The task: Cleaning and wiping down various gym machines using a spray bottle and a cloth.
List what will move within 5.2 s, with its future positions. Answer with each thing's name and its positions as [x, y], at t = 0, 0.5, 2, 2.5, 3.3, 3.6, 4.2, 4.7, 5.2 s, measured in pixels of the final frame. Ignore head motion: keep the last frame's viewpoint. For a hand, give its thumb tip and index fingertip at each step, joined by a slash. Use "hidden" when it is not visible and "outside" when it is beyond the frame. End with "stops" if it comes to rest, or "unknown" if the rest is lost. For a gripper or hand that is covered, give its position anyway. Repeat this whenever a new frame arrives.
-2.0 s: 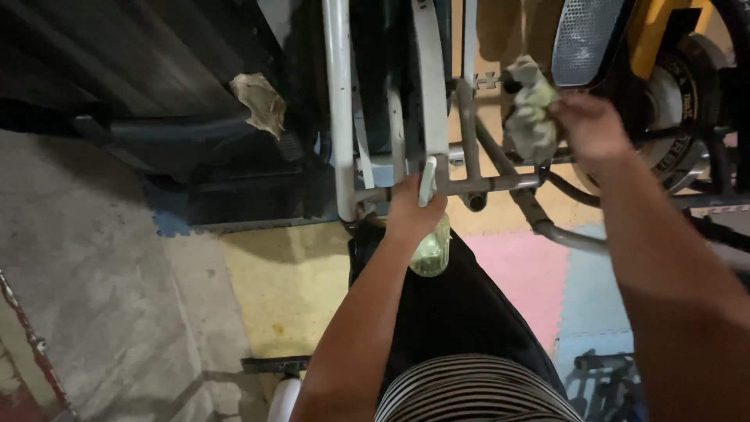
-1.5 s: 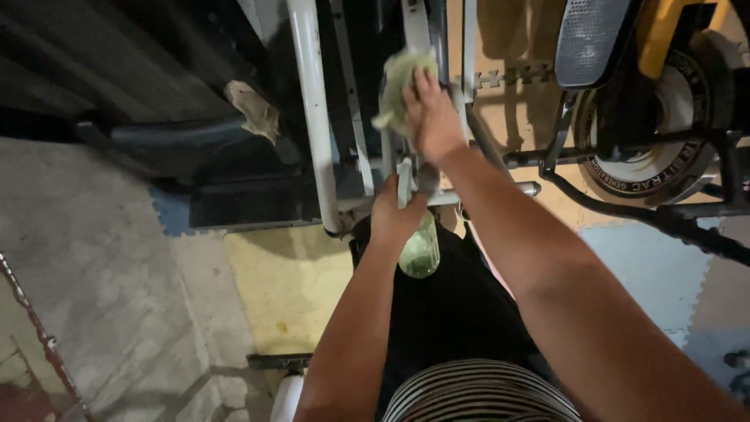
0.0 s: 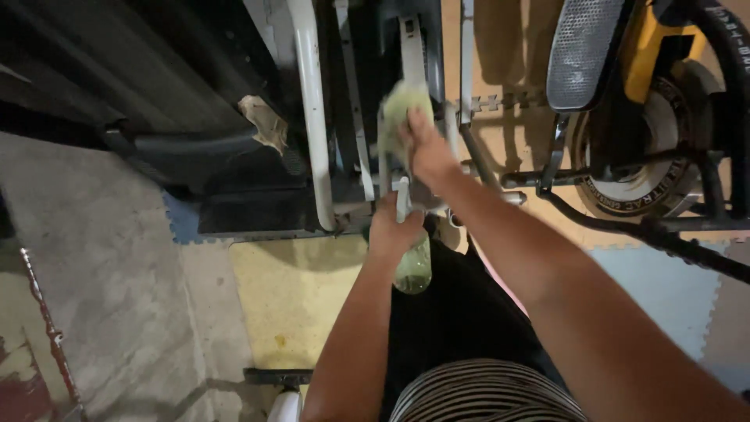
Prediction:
green spray bottle with pale nozzle: [410, 249] [417, 241] [401, 240] [388, 206] [394, 201] [396, 199] [393, 216] [396, 224] [397, 210]
light green cleaning cloth: [404, 115] [455, 177] [442, 141] [417, 109] [416, 78] [411, 56] [404, 110] [422, 154] [409, 53]
left hand: [418, 209]/[403, 192] [431, 201]/[421, 182] [419, 195]/[411, 183] [406, 172]/[395, 151] [406, 165]/[395, 141] [411, 163]/[399, 139] [414, 173]/[405, 154] [417, 182]/[406, 160] [414, 177]/[407, 164]
right hand: [412, 145]/[403, 121] [437, 208]/[436, 177] [439, 183]/[437, 155] [406, 156]/[407, 126] [403, 132]/[403, 99] [403, 108]/[401, 81] [399, 153]/[399, 130] [426, 198]/[421, 168] [401, 88]/[398, 66]

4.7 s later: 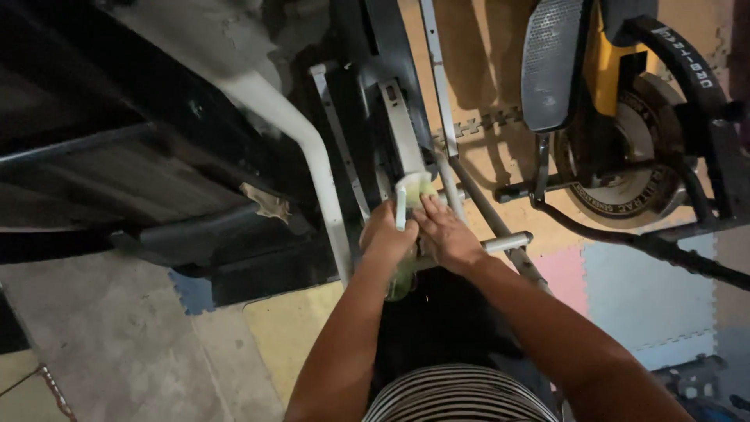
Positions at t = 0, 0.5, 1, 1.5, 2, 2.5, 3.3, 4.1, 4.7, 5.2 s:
green spray bottle with pale nozzle: [401, 260] [401, 250] [412, 265] [422, 283] [428, 290] [435, 303] [421, 303] [412, 292] [439, 170] [403, 37]
light green cleaning cloth: [415, 191] [389, 103] [438, 224] [438, 157] [452, 216] [460, 216] [499, 192] [424, 228] [471, 102] outside
left hand: [414, 220]/[401, 200] [411, 218]/[403, 206] [430, 226]/[421, 209] [441, 242]/[433, 227] [449, 251]/[439, 235] [456, 259]/[445, 249] [429, 267]/[415, 252] [427, 251]/[412, 228] [457, 111]/[441, 87] outside
right hand: [424, 231]/[416, 205] [386, 134]/[381, 114] [438, 251]/[428, 229] [439, 190]/[431, 165] [462, 247]/[447, 224] [456, 240]/[448, 223] [499, 219]/[493, 199] [401, 251]/[397, 226] [487, 100]/[484, 107] outside

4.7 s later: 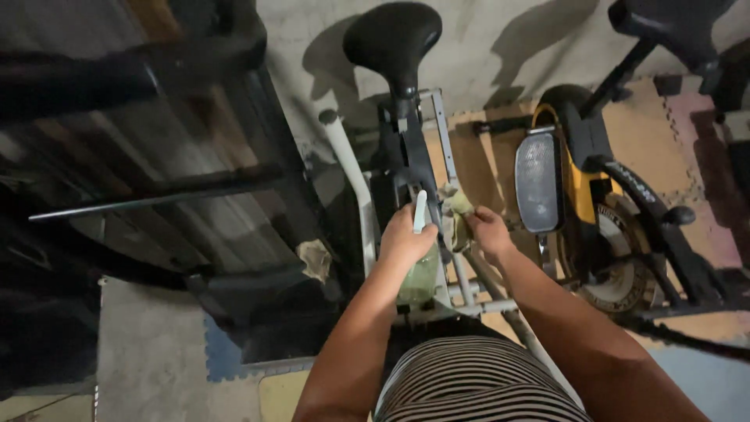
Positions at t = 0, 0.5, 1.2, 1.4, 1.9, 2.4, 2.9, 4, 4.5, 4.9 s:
green spray bottle with pale nozzle: [420, 263] [398, 174] [374, 132] [377, 127] [386, 66] [296, 28] [318, 97] [318, 98] [324, 92] [321, 84]
light green cleaning cloth: [455, 216] [442, 138] [368, 39] [365, 54] [371, 40] [371, 50] [358, 41] [331, 19] outside [331, 10]
left hand: [431, 222]/[422, 206] [407, 133]/[399, 125] [375, 99]/[364, 84] [372, 93]/[366, 86] [394, 47]/[376, 25] outside [326, 60]/[319, 49] [317, 60]/[312, 54] [327, 54]/[322, 51] [326, 50]/[320, 46]
right hand: [466, 216]/[465, 220] [454, 137]/[453, 134] [367, 74]/[360, 53] [373, 96]/[362, 77] [368, 58]/[364, 38] [374, 82]/[365, 64] [348, 76]/[340, 61] [316, 51]/[308, 26] [361, 3]/outside [326, 38]/[319, 21]

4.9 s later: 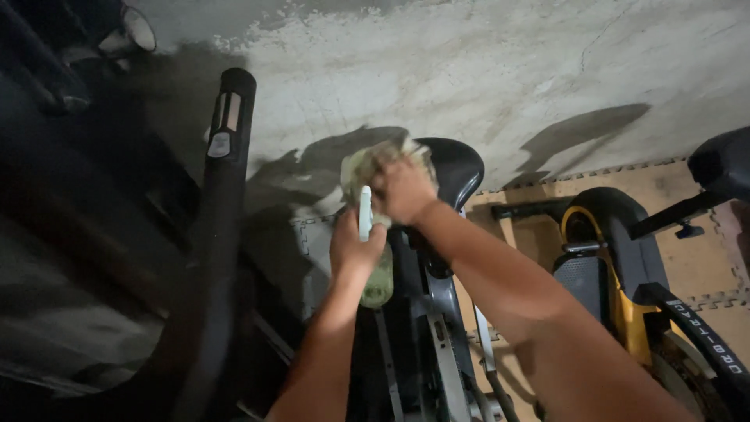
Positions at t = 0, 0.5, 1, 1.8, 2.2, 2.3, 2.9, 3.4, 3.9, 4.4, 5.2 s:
green spray bottle with pale nozzle: [374, 263] [394, 269] [399, 266] [407, 280] [403, 288] [401, 290] [404, 292] [404, 293] [404, 298] [400, 296] [404, 307]
light green cleaning cloth: [384, 173] [434, 212] [450, 148] [458, 161] [443, 206] [443, 188] [448, 232] [457, 170] [444, 147] [441, 148] [389, 173]
left hand: [380, 225]/[371, 214] [405, 233]/[406, 219] [417, 237]/[419, 207] [429, 252]/[413, 202] [429, 260]/[418, 203] [431, 262]/[421, 202] [432, 260]/[415, 201] [431, 263]/[417, 201] [434, 267]/[419, 205] [428, 268]/[415, 211] [435, 285]/[423, 218]
right hand: [378, 205]/[369, 182] [435, 242]/[430, 227] [452, 158]/[468, 138] [454, 165]/[481, 150] [443, 240]/[447, 210] [440, 218]/[454, 186] [450, 253]/[453, 225] [450, 193]/[461, 173] [434, 157]/[447, 128] [436, 150]/[445, 127] [370, 195]/[372, 177]

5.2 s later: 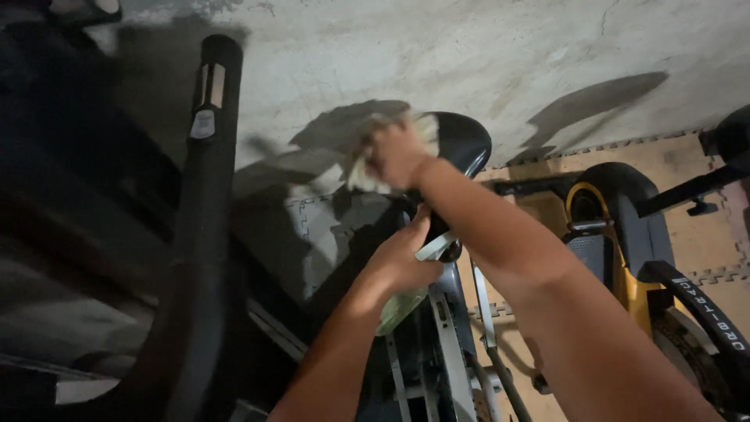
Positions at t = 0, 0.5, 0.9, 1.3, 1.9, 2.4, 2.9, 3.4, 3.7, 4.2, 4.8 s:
green spray bottle with pale nozzle: [405, 293] [373, 257] [360, 264] [363, 246] [368, 229] [381, 204] stops
light green cleaning cloth: [389, 150] [427, 194] [371, 149] [427, 209] [376, 139] [430, 116] [443, 120] [430, 142] [422, 122] [426, 137] [431, 202]
left hand: [437, 270]/[425, 199] [380, 239]/[370, 213] [367, 227]/[343, 197] [364, 209]/[343, 182] [370, 191]/[353, 166] [395, 165]/[379, 129] [397, 174]/[384, 148] [397, 173]/[388, 149] [397, 175]/[387, 145] [397, 173]/[387, 153] [399, 176]/[386, 151]
right hand: [369, 174]/[370, 154] [429, 244]/[419, 239] [351, 192]/[336, 168] [428, 249]/[413, 226] [375, 133]/[383, 124] [386, 126]/[396, 111] [448, 133]/[454, 112] [419, 159]/[423, 124] [411, 134]/[420, 104] [410, 154]/[409, 121] [429, 224]/[452, 185]

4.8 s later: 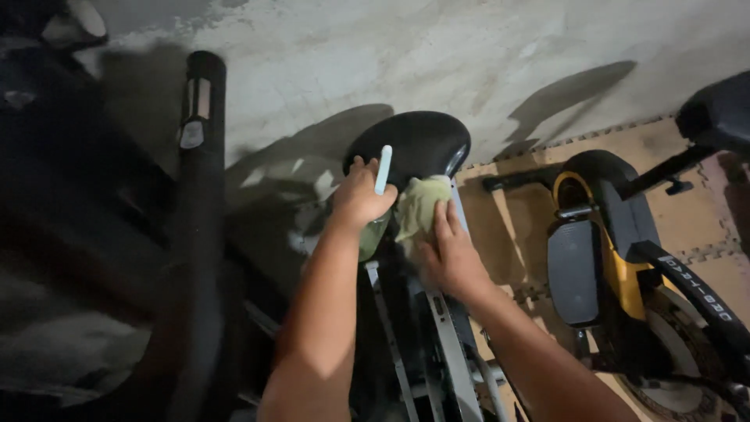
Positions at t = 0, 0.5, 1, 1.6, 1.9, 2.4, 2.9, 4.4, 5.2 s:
green spray bottle with pale nozzle: [374, 218] [372, 215] [377, 214] [377, 207] [378, 208] [375, 213] [373, 205] [368, 283] [377, 273]
light green cleaning cloth: [423, 211] [437, 127] [429, 209] [430, 146] [418, 192] [404, 138] [409, 118] [411, 210] [404, 224]
left hand: [389, 187]/[374, 163] [386, 186]/[373, 165] [389, 186]/[372, 160] [390, 184]/[370, 158] [392, 184]/[370, 155] [388, 185]/[370, 160] [386, 181]/[368, 156] [369, 248]/[345, 221] [380, 242]/[357, 212]
right hand: [422, 232]/[442, 192] [441, 128]/[464, 111] [434, 217]/[448, 191] [424, 177]/[441, 144] [416, 233]/[406, 193] [395, 178]/[395, 142] [416, 119]/[423, 101] [413, 262]/[393, 233] [421, 268]/[393, 247]

